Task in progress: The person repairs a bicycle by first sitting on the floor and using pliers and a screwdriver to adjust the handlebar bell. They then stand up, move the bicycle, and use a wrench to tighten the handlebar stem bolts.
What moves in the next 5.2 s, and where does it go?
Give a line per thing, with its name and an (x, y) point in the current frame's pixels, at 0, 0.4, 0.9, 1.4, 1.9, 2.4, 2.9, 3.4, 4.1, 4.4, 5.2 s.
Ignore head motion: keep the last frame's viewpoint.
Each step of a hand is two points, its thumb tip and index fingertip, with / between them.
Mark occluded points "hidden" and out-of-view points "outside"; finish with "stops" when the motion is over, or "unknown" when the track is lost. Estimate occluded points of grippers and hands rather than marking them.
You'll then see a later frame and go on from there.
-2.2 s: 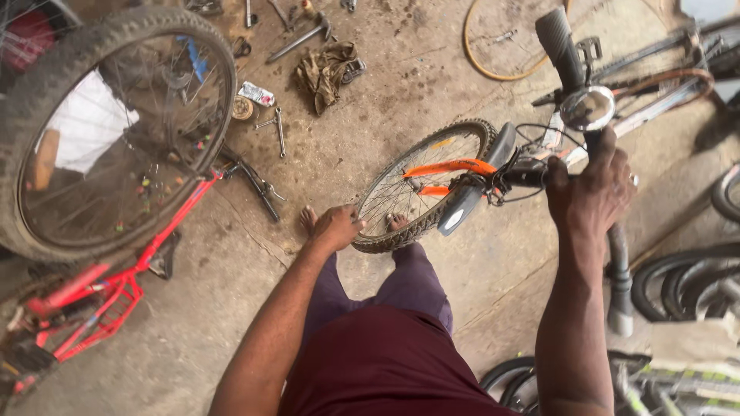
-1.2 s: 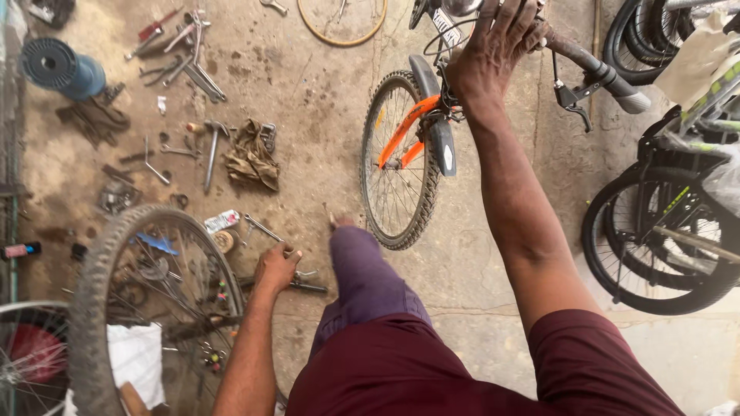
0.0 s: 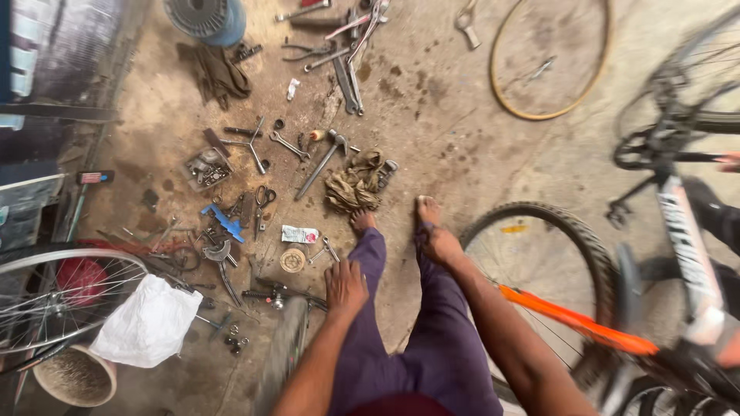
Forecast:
bicycle with orange fork: (700, 347) (700, 347) (700, 347) (700, 347) (700, 347) (707, 350) (730, 298) outside outside (714, 200) outside
long silver ring wrench: (354, 83) (354, 83) (378, 106) (475, 315) outside outside outside outside outside outside outside
left hand: (364, 277)/(356, 269) (355, 277)/(340, 269) (359, 273)/(345, 267) (386, 317)/(377, 308) outside outside outside outside outside outside outside
right hand: (419, 237)/(421, 224) (367, 132)/(364, 115) (387, 134)/(389, 126) (456, 301)/(464, 291) outside outside outside outside outside outside outside

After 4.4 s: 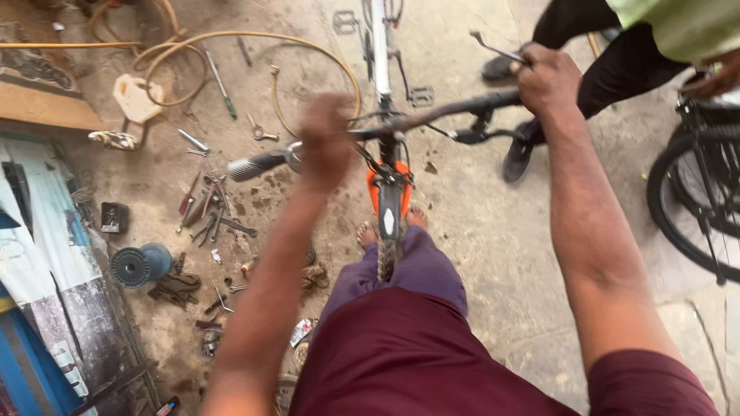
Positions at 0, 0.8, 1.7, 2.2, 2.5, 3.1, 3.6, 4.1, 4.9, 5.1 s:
bicycle with orange fork: (385, 110) (391, 95) (394, 97) (393, 98) (392, 94) (397, 76) (415, 60) (327, 67) (245, 109) (224, 136)
long silver ring wrench: (505, 53) (426, 50) (430, 72) (450, 68) (444, 54) (387, 72) (394, 46) (300, 74) (170, 111) (143, 142)
left hand: (341, 110)/(344, 103) (393, 98)/(387, 96) (395, 93)/(395, 85) (397, 96)/(397, 99) (397, 90)/(393, 73) (383, 247)/(368, 238) (410, 240)/(395, 227) (294, 229)/(287, 229) (294, 185)/(286, 190) (247, 219)/(237, 230)
right hand: (517, 62)/(521, 61) (454, 63)/(453, 70) (447, 82)/(458, 91) (496, 70)/(491, 64) (483, 56)/(477, 50) (421, 66)/(426, 69) (429, 47)/(436, 51) (307, 80)/(319, 86) (185, 128)/(186, 133) (144, 154)/(152, 165)

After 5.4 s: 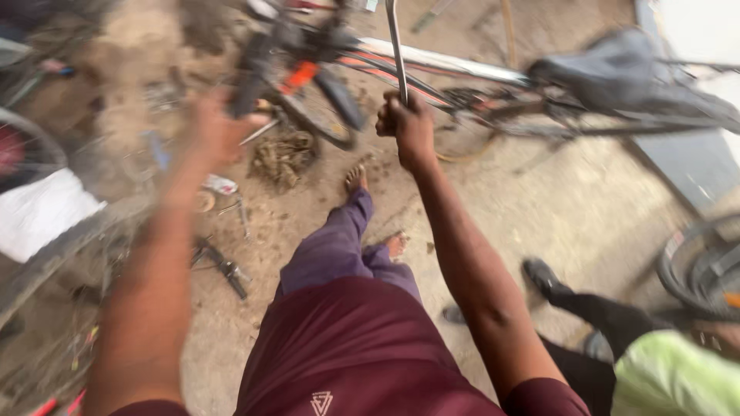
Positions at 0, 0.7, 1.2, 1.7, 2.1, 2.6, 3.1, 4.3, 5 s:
bicycle with orange fork: (370, 49) (237, 9) (254, 32) (290, 43) (288, 2) outside outside outside outside
long silver ring wrench: (399, 58) (539, 41) (535, 21) outside outside outside outside outside outside
left hand: (264, 119)/(245, 102) (148, 121)/(126, 116) (197, 137)/(185, 138) (228, 148)/(221, 149) (250, 122)/(243, 121) (293, 56)/(281, 67) (303, 53)/(293, 63) (115, 62)/(113, 58) outside
right hand: (394, 95)/(391, 98) (515, 66)/(511, 61) (525, 34)/(522, 36) (516, 61)/(510, 68) outside outside outside outside outside

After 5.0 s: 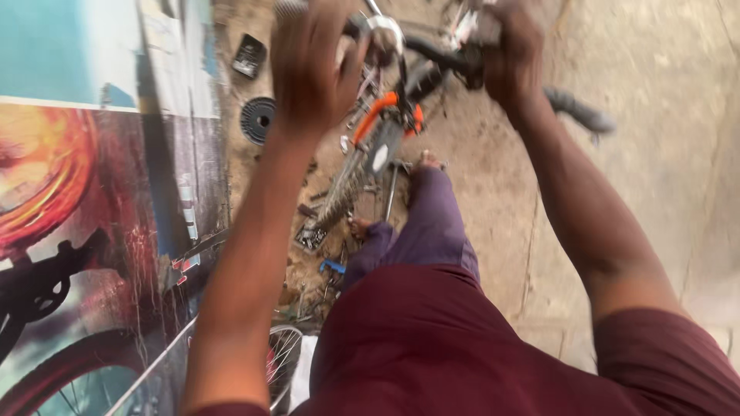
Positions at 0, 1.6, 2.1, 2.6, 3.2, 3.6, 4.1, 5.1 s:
bicycle with orange fork: (445, 58) (433, 53) (418, 83) (447, 59) (463, 49) (489, 15) (490, 27) (470, 61)
long silver ring wrench: (468, 25) (510, 1) hidden hidden (504, 15) (514, 17) (447, 151) (406, 192)
left hand: (361, 44)/(348, 32) outside outside/(352, 5) (396, 4)/(377, 11) outside outside outside (433, 1)/outside
right hand: (481, 29)/(486, 14) outside/(503, 8) unknown

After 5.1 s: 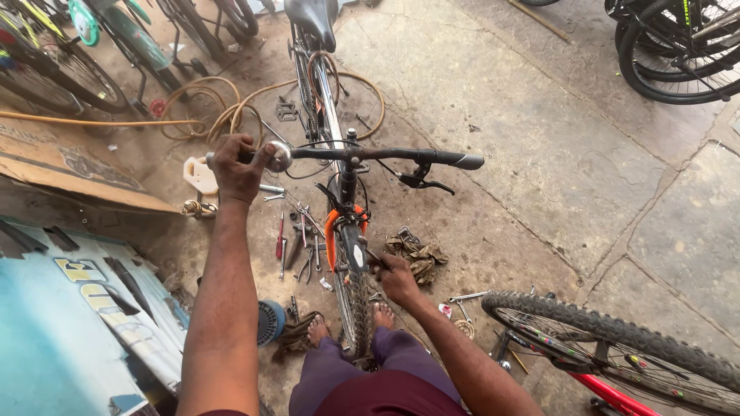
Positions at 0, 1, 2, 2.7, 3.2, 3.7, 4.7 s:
bicycle with orange fork: (340, 156) (342, 147) (353, 168) (382, 226) (382, 226) (382, 226) (342, 143)
long silver ring wrench: (376, 259) (378, 254) (369, 269) (317, 314) (299, 269) hidden hidden
slim silver ring wrench: hidden hidden hidden hidden (295, 260) (290, 268) (394, 151)
left hand: (273, 145)/(253, 143) (271, 169)/(254, 148) (253, 184)/(236, 175) (322, 367)/(318, 363) (329, 352)/(325, 353) (321, 347)/(320, 349) (365, 169)/(350, 129)
right hand: (380, 267)/(368, 263) (383, 265)/(372, 261) (373, 286)/(368, 283) (316, 320)/(312, 316) (297, 286)/(291, 275) (288, 285)/(288, 286) (404, 191)/(399, 159)

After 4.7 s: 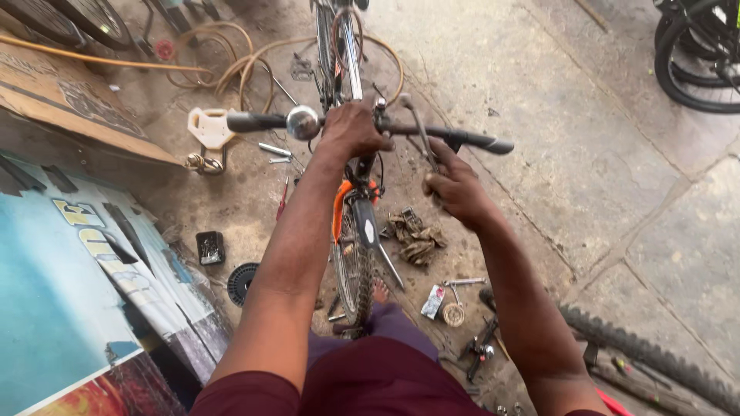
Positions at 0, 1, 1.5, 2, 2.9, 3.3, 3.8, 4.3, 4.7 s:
bicycle with orange fork: (360, 116) (351, 122) (348, 135) (353, 146) (338, 113) (334, 110) (336, 115) (336, 124) (337, 104)
slim silver ring wrench: (421, 133) (375, 121) (387, 109) (381, 108) (366, 105) (365, 106) (369, 113) (364, 111) (369, 104)
left hand: (388, 148)/(377, 103) (354, 147)/(348, 107) (341, 153)/(345, 108) (351, 141)/(342, 118) (351, 104)/(350, 103) (343, 111)/(335, 118) (349, 105)/(340, 109) (349, 102)/(331, 102) (348, 104)/(342, 104)
right hand: (428, 176)/(425, 142) (388, 138)/(398, 136) (399, 60)/(403, 67) (339, 44)/(331, 31) (374, 94)/(374, 85) (371, 101)/(371, 96) (369, 102)/(368, 100) (371, 98)/(366, 92) (368, 95)/(366, 87)

